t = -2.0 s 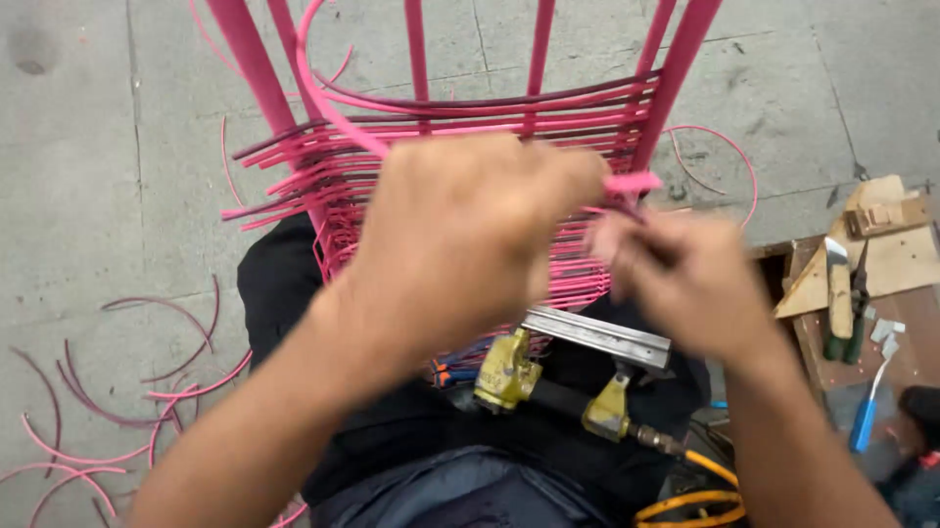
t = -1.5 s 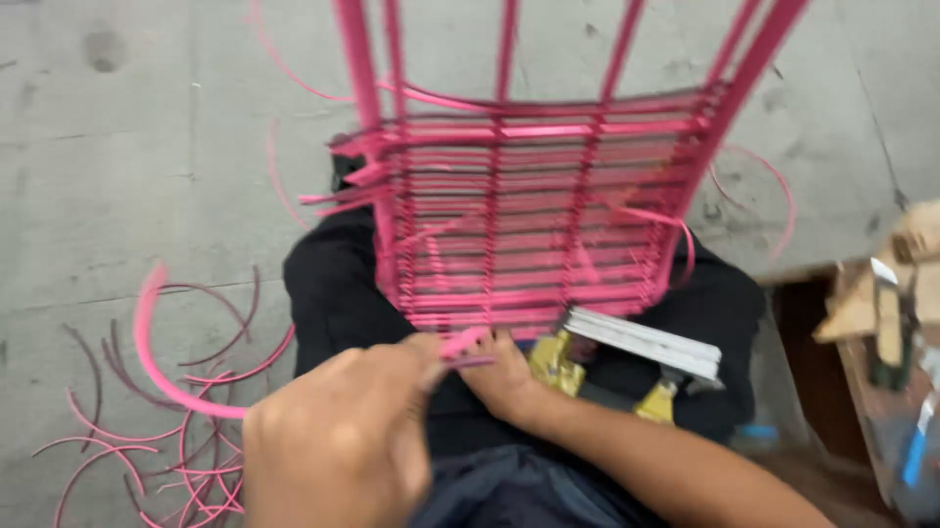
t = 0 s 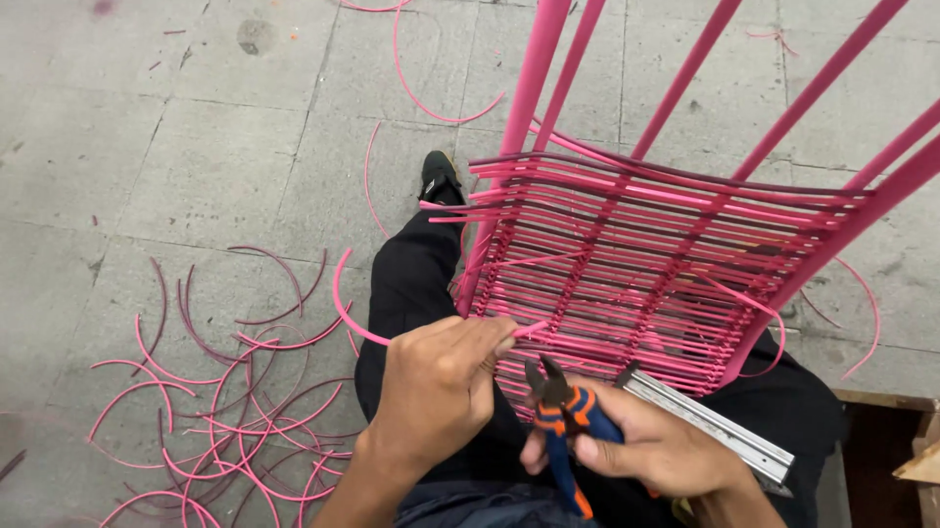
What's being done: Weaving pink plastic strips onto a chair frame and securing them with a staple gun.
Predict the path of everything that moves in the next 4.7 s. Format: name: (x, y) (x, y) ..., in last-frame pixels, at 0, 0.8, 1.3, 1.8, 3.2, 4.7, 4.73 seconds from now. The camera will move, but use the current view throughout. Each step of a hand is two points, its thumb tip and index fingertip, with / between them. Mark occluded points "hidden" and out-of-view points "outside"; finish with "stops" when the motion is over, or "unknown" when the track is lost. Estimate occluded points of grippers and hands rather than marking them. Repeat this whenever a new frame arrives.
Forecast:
pink woven chair frame: (654, 227) (654, 227) (654, 227) (654, 227) (651, 206) (611, 214) (610, 215)
yellow pneumatic staple gun: (698, 433) (698, 433) (698, 433) (699, 487) (712, 467) outside outside
blue and orange cutting pliers: (566, 418) (595, 382) (515, 394) (520, 416) stops
pair of pink and purple plastic strips: (385, 340) (379, 313) (665, 354) (652, 183) (643, 178) (632, 173) (632, 174)
left hand: (492, 354)/(514, 329) (473, 304)/(489, 286) (821, 447)/(834, 402) (761, 216)/(796, 206) (750, 206)/(748, 212) (734, 214)/(732, 212) (734, 213)/(732, 211)
right hand: (574, 441)/(528, 401) (559, 406)/(543, 383) (519, 417)/(521, 367) (637, 415)/(633, 376) (592, 470)/(596, 421) (772, 354)/(785, 361) (773, 352)/(788, 353)

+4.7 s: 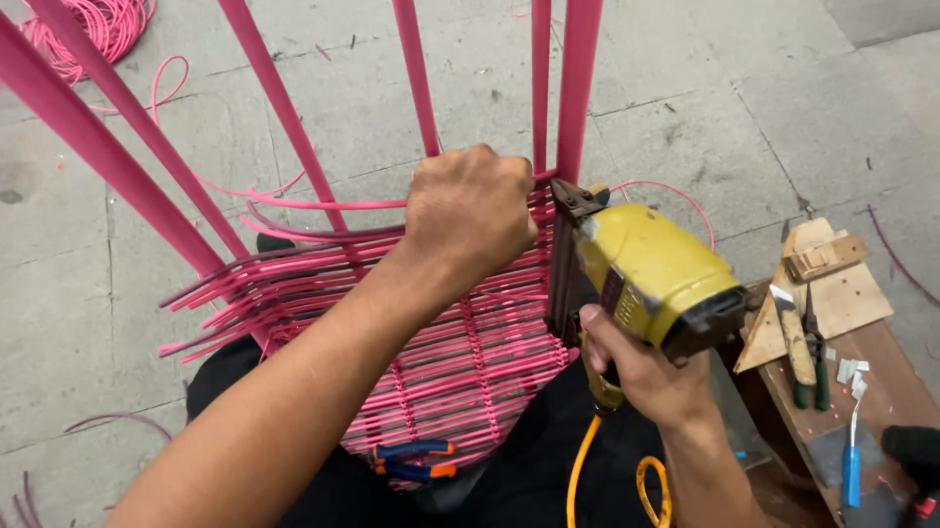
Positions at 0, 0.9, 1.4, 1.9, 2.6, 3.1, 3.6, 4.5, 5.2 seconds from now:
pink woven chair frame: (382, 257) (379, 258) (381, 257) (378, 258) (368, 253) (407, 270) stops
yellow pneumatic staple gun: (646, 276) (632, 264) (635, 261) (639, 270) (560, 470) (512, 507) (478, 472) outside outside
blue and orange cutting pliers: (411, 459) (411, 459) (411, 459) (411, 459) (411, 459) (411, 459) (411, 459) (458, 438) (514, 513)
pair of pink and purple plastic strips: (399, 204) (398, 208) (398, 206) (396, 207) (393, 200) (281, 294) outside (76, 505) (103, 516)
left hand: (504, 204)/(504, 202) (511, 205)/(497, 215) (504, 207)/(497, 211) (502, 199)/(496, 203) (520, 183)/(517, 192) (450, 297)/(470, 287) outside (266, 514)/(231, 509) outside
right hand: (588, 314)/(598, 311) (591, 304)/(586, 273) (593, 303)/(586, 269) (593, 306)/(582, 272) (555, 434)/(547, 350) outside/(480, 455) (471, 407)/(458, 380) (452, 490)/(448, 470) outside/(473, 512)

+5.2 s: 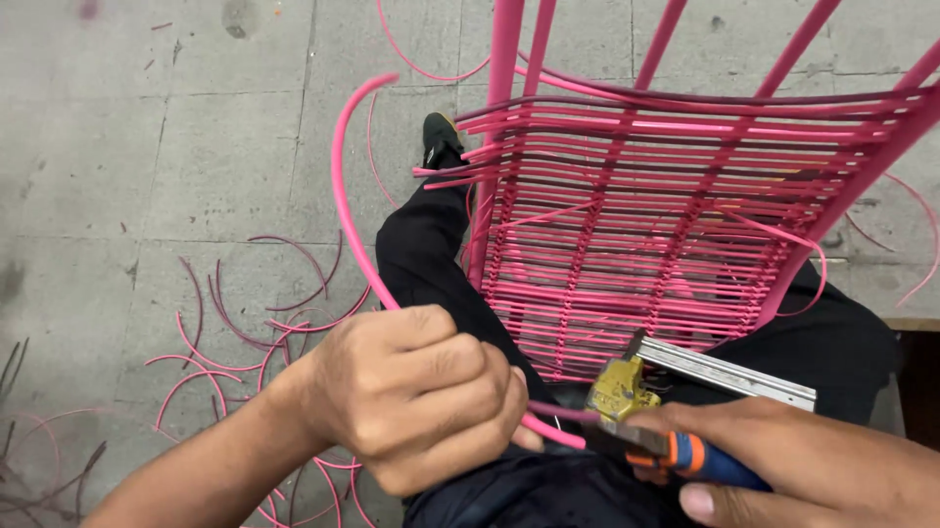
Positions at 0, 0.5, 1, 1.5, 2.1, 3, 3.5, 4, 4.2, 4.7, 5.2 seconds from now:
blue and orange cutting pliers: (679, 452) (662, 481) (624, 404) (627, 314) (609, 298) (596, 304) (600, 311) (611, 322) (612, 327) (618, 329) (509, 354)
pair of pink and purple plastic strips: (385, 296) (415, 307) (397, 281) (408, 224) (377, 247) (365, 278) (384, 292) (408, 296) (410, 296) (508, 258) (569, 226)
left hand: (547, 410)/(512, 382) (569, 439)/(536, 409) (537, 359)/(533, 346) (588, 279)/(582, 258) (553, 248)/(525, 253) (554, 241)/(520, 260) (575, 262)/(548, 267) (594, 298)/(574, 282) (598, 303)/(584, 280) (526, 260)/(516, 249) (569, 240)/(561, 207)
right hand: (675, 499)/(621, 436) (651, 524)/(598, 456) (598, 432)/(596, 418) (618, 317)/(580, 322) (593, 320)/(573, 285) (570, 334)/(555, 307) (565, 334)/(557, 298) (550, 341)/(567, 347) (553, 337)/(569, 343) (594, 318)/(579, 338) (512, 370)/(512, 344)

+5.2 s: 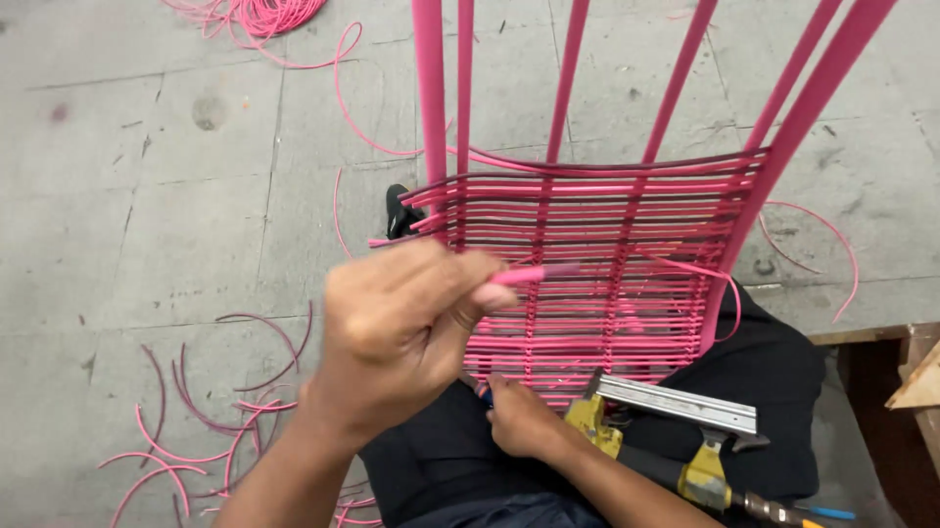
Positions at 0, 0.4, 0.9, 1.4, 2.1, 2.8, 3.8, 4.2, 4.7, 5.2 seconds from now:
pink woven chair frame: (587, 220) (587, 220) (587, 220) (602, 187) (598, 184) (586, 189) (592, 194) (574, 194) (574, 193) (567, 196)
yellow pneumatic staple gun: (639, 437) (639, 437) (639, 437) (639, 437) (639, 437) (639, 437) (614, 445) (810, 294) (858, 259) (863, 250)
pair of pink and purple plastic strips: (507, 276) (755, 80) (594, 158) (608, 150) (602, 154) (597, 157) (597, 162) (583, 162) (580, 161) (575, 165)
left hand: (508, 287)/(499, 262) (727, 136)/(711, 56) (740, 155)/(726, 154) (739, 148)/(718, 149) (741, 150)/(717, 153) (740, 151)/(716, 162) (736, 159)/(710, 170) (707, 162)/(691, 175) (705, 159)/(694, 168) (692, 165)/(689, 170)
right hand: (492, 412)/(490, 387) (494, 414)/(496, 375) (527, 456)/(521, 419) (542, 447)/(535, 410) (600, 385)/(588, 355) (748, 146)/(761, 125) (593, 478)/(579, 410) (708, 364)/(710, 324) (746, 313)/(760, 318) (747, 307)/(764, 309)

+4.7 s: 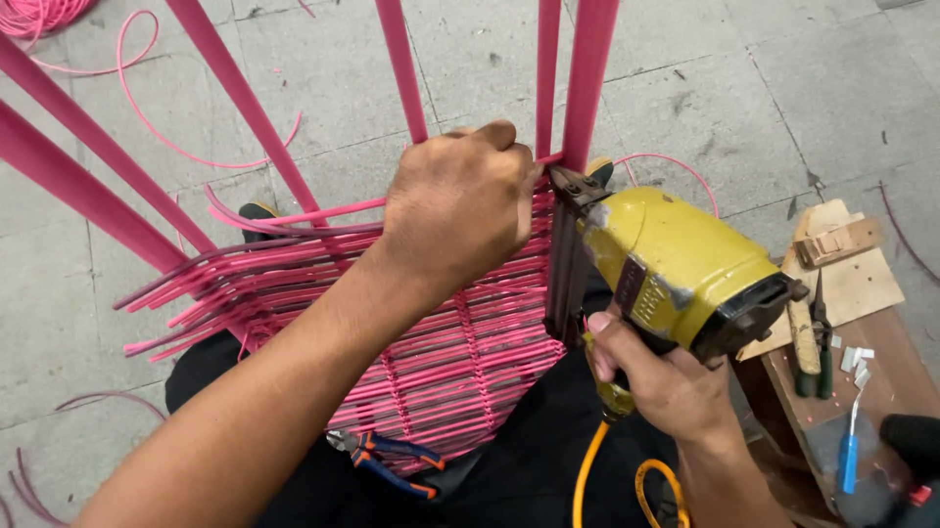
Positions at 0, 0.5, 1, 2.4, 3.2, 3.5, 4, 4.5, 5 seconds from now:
pink woven chair frame: (370, 249) (367, 251) (366, 247) (370, 259) (410, 281) stops
yellow pneumatic staple gun: (673, 271) (669, 268) (665, 270) (508, 473) (491, 484) stops
pair of pink and purple plastic strips: (376, 204) (375, 207) (376, 206) (368, 206) (403, 196) (421, 188) (392, 174) stops
left hand: (517, 175)/(512, 182) (507, 181)/(509, 184) (502, 184)/(507, 183) (543, 184)/(505, 187) (423, 219)/(417, 186) (425, 215)/(421, 178) (384, 251)/(396, 233) (414, 234)/(422, 201) (416, 212)/(422, 202)
right hand: (599, 325)/(612, 328) (598, 319)/(612, 322) (590, 322)/(606, 342) (534, 510)/(516, 413) (489, 444)/(492, 411) (499, 184)/(491, 198) (507, 219)/(492, 221) (468, 202)/(454, 206) (469, 198)/(454, 203)

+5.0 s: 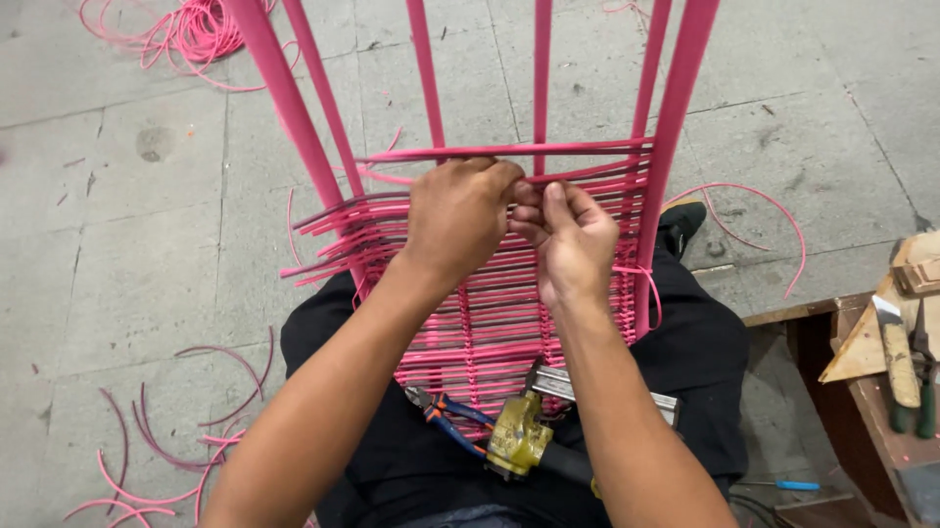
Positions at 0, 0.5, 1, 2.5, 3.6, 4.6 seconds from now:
yellow pneumatic staple gun: (546, 437) (546, 437) (546, 437) (549, 428) (593, 263) (588, 260)
left hand: (511, 189)/(516, 183) (505, 184)/(514, 181) (512, 180)/(518, 179) (503, 187)/(510, 189) (501, 207)/(506, 193) (497, 207)/(500, 195)
right hand: (554, 184)/(540, 189) (563, 194)/(561, 206) (562, 160)/(578, 197) (546, 483)/(549, 387) (553, 314)/(563, 305) (550, 311)/(556, 311)

